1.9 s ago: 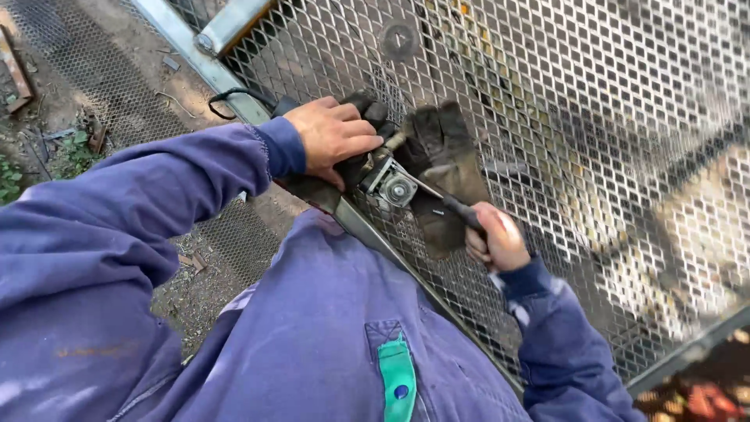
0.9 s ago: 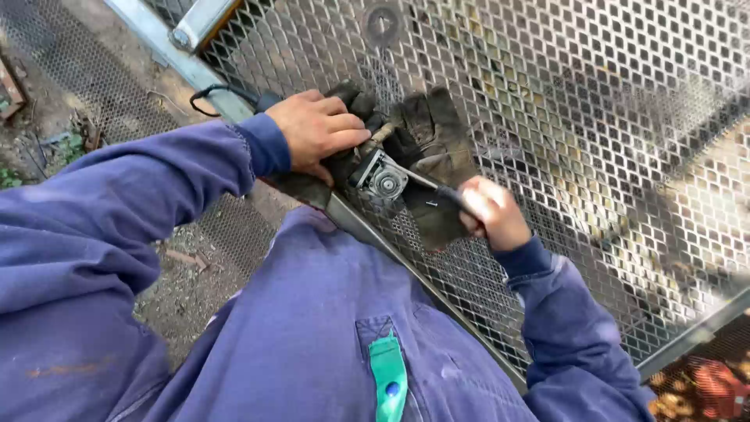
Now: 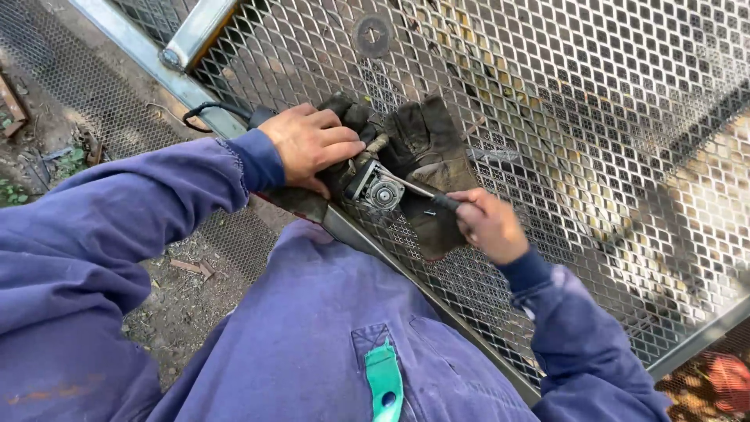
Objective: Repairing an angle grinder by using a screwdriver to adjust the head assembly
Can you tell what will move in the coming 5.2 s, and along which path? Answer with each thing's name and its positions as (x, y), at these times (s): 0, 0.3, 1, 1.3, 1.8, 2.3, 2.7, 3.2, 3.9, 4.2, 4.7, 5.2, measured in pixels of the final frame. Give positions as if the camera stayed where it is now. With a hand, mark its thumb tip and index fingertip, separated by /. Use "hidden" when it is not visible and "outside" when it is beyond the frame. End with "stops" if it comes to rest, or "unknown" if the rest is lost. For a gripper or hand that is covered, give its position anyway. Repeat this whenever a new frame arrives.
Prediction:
angle grinder: (354, 179) (355, 177) (352, 176) (351, 180) (349, 183) (354, 179) (354, 183) (353, 191) (296, 178) (296, 178) (325, 128) (342, 119)
black and red screwdriver: (438, 198) (434, 199) (433, 191) (436, 195) (430, 198) (433, 197) (429, 201) (432, 197) (436, 257) (424, 265) (417, 275) (445, 272)
leather work glove with red cuff trim: (332, 156) (332, 153) (330, 148) (331, 154) (328, 157) (333, 153) (332, 157) (329, 150) (315, 116) (352, 21) (350, 66) (350, 66)
left hand: (326, 197)/(356, 146) (325, 199)/(357, 149) (330, 199)/(359, 148) (330, 197)/(357, 148) (324, 199)/(358, 146) (324, 198)/(359, 146) (327, 199)/(357, 150) (329, 200)/(355, 149) (326, 113)/(325, 84) (346, 125)/(352, 75) (326, 148)/(353, 109) (328, 137)/(372, 87)
right hand: (456, 207)/(452, 194) (446, 215)/(443, 209) (448, 202)/(438, 193) (442, 208)/(440, 196) (436, 208)/(439, 199) (436, 207)/(434, 201) (435, 204)/(432, 201) (439, 208)/(432, 197) (437, 276)/(442, 260) (423, 282)/(428, 267) (413, 295)/(420, 278) (437, 294)/(446, 278)

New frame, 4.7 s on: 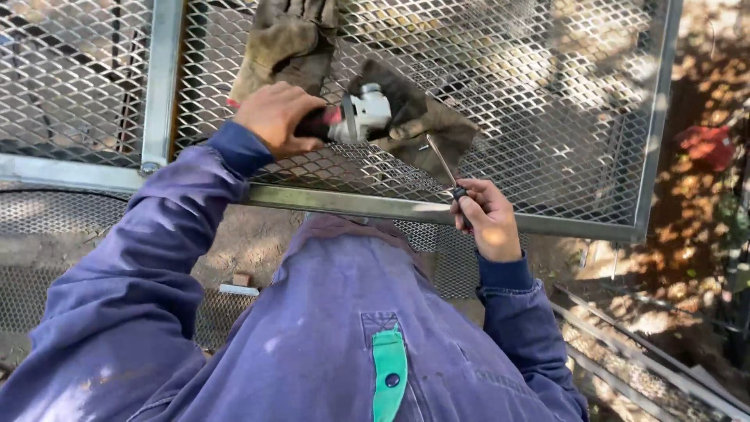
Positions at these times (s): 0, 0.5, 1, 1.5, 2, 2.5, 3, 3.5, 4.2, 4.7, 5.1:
angle grinder: (319, 121) (323, 109) (330, 100) (323, 131) (326, 157) (318, 172) (311, 173) stops
black and red screwdriver: (455, 185) (472, 170) (472, 143) (424, 153) (447, 137) (423, 151) (436, 159) (441, 193) (437, 192) (430, 193) (439, 169)
small metal screw: (423, 147) (423, 147) (423, 147) (419, 154) (414, 163) (409, 172) (376, 166) (383, 175) (380, 178) hidden hidden
left hand: (321, 150)/(322, 105) (318, 139)/(323, 81) (327, 129)/(322, 78) (330, 152)/(330, 101) (334, 171)/(340, 127) (380, 180)/(379, 146) (381, 164)/(379, 160) (383, 173)/(383, 169) (381, 176)/(379, 175) (389, 189)/(388, 181) (363, 201)/(370, 197)
right hand: (463, 200)/(459, 186) (478, 189)/(475, 174) (477, 159)/(477, 145) (433, 160)/(429, 146) (441, 142)/(444, 141) (415, 175)/(417, 169) (435, 184)/(423, 174) (449, 200)/(432, 192) (446, 200)/(431, 190) (436, 198)/(425, 191) (446, 177)/(433, 174)

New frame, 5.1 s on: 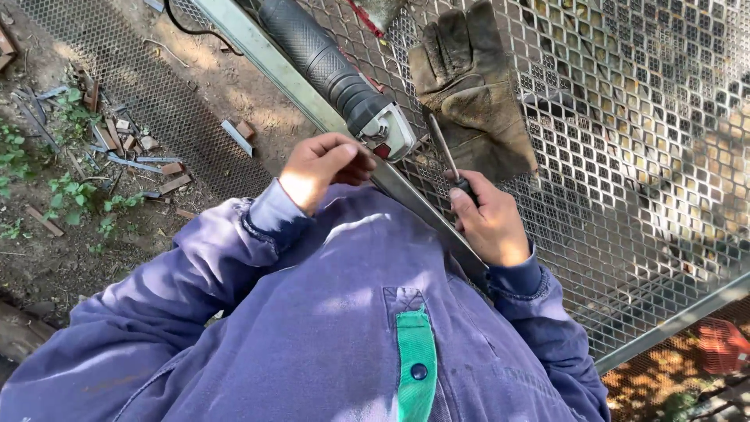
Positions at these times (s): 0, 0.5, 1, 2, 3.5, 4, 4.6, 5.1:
black and red screwdriver: (457, 177) (454, 188) (350, 238) (331, 183) (275, 204) (344, 264) (438, 208) (434, 209)
left hand: (355, 148)/(368, 149) (353, 161)/(340, 152) (324, 218)/(327, 212) (339, 184)/(341, 184) (250, 212)/(241, 196) (275, 237)/(278, 233) (371, 136)/(376, 142) (383, 144)/(381, 145)
right hand: (456, 190)/(449, 177) (450, 200)/(441, 187) (346, 254)/(344, 237) (373, 166)/(373, 162) (264, 197)/(267, 198) (355, 290)/(348, 271) (452, 236)/(455, 208) (441, 236)/(448, 210)

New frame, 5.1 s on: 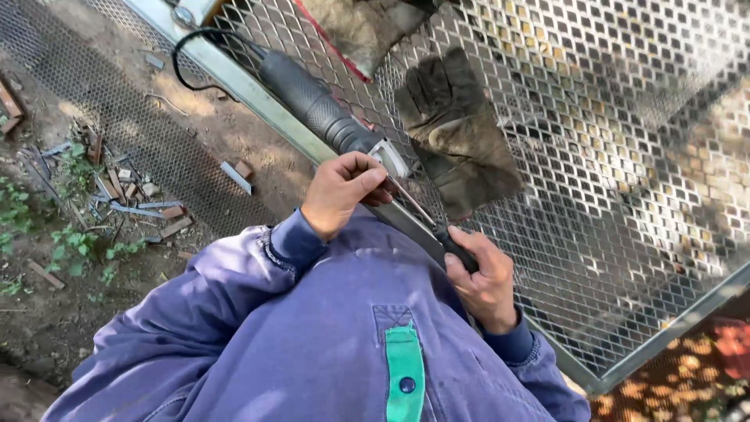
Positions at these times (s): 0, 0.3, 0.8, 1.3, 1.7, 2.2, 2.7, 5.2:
black and red screwdriver: (437, 230) (440, 236) (437, 225) (444, 213) (443, 209) (439, 206) stops
leather work glove with red cuff trim: (361, 26) (361, 26) (361, 26) (361, 26) (361, 26) (361, 26) (361, 26) (376, 32)
small metal screw: (387, 176) (389, 189) (389, 166) (389, 159) hidden hidden hidden hidden
left hand: (384, 173)/(383, 175) (389, 180)/(386, 181) (390, 171)/(397, 169) (384, 177)/(398, 166) (384, 173)/(401, 166) (409, 188)/(421, 190) (429, 189)/(439, 192) (336, 38)/(335, 32)
right hand: (446, 255)/(450, 230) (452, 261)/(454, 235) (451, 250)/(454, 225) (455, 237)/(459, 216) (458, 232)/(457, 213) (459, 227)/(453, 207) (464, 233)/(471, 219) (470, 232)/(468, 214)

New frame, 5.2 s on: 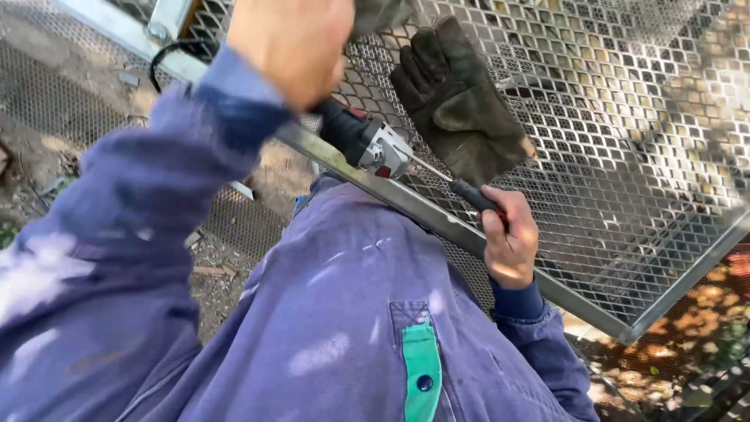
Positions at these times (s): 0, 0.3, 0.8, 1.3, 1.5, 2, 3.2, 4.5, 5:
angle grinder: (337, 124) (347, 131) (350, 134) (351, 131) (350, 132) (353, 138) (360, 137) stops
leather work glove with red cuff trim: (366, 16) (340, 68) (341, 74) (340, 71) (340, 73) (347, 82) stops
left hand: (327, 32)/(325, 26) (323, 162)/(363, 76) (337, 151)/(359, 87) (343, 145)/(357, 90) (339, 149)/(358, 90) (346, 155)/(371, 97) (348, 149)/(372, 102) stops
right hand: (492, 209)/(487, 191) (480, 208)/(476, 190) (483, 204)/(479, 186) (481, 211)/(490, 182) (481, 197)/(471, 191) (482, 186)/(465, 197) (476, 201)/(495, 167) (465, 199)/(470, 178) (469, 194)/(464, 184)

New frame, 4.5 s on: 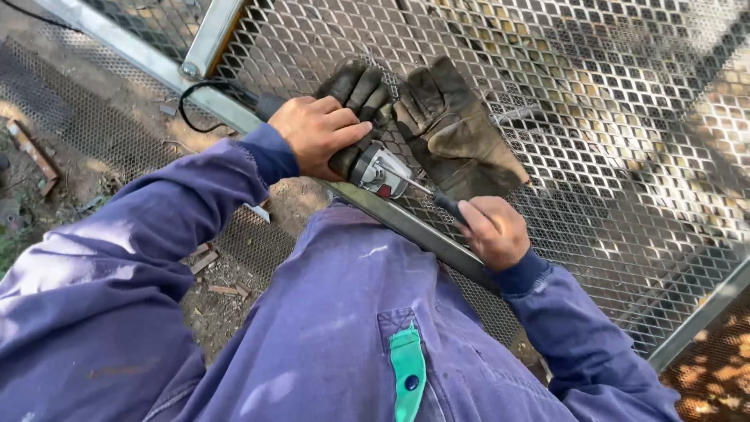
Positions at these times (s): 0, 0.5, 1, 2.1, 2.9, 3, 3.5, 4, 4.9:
black and red screwdriver: (437, 197) (438, 199) (442, 192) (441, 189) (429, 221) (427, 225) (417, 219) (427, 220) (432, 214)
right hand: (456, 219)/(460, 199) (459, 214)/(454, 205) (468, 202)/(455, 194) (450, 204)/(438, 185) (440, 237)/(439, 219) (437, 236)/(436, 220) (438, 239)/(431, 217) (447, 236)/(443, 219) (471, 226)/(463, 214)

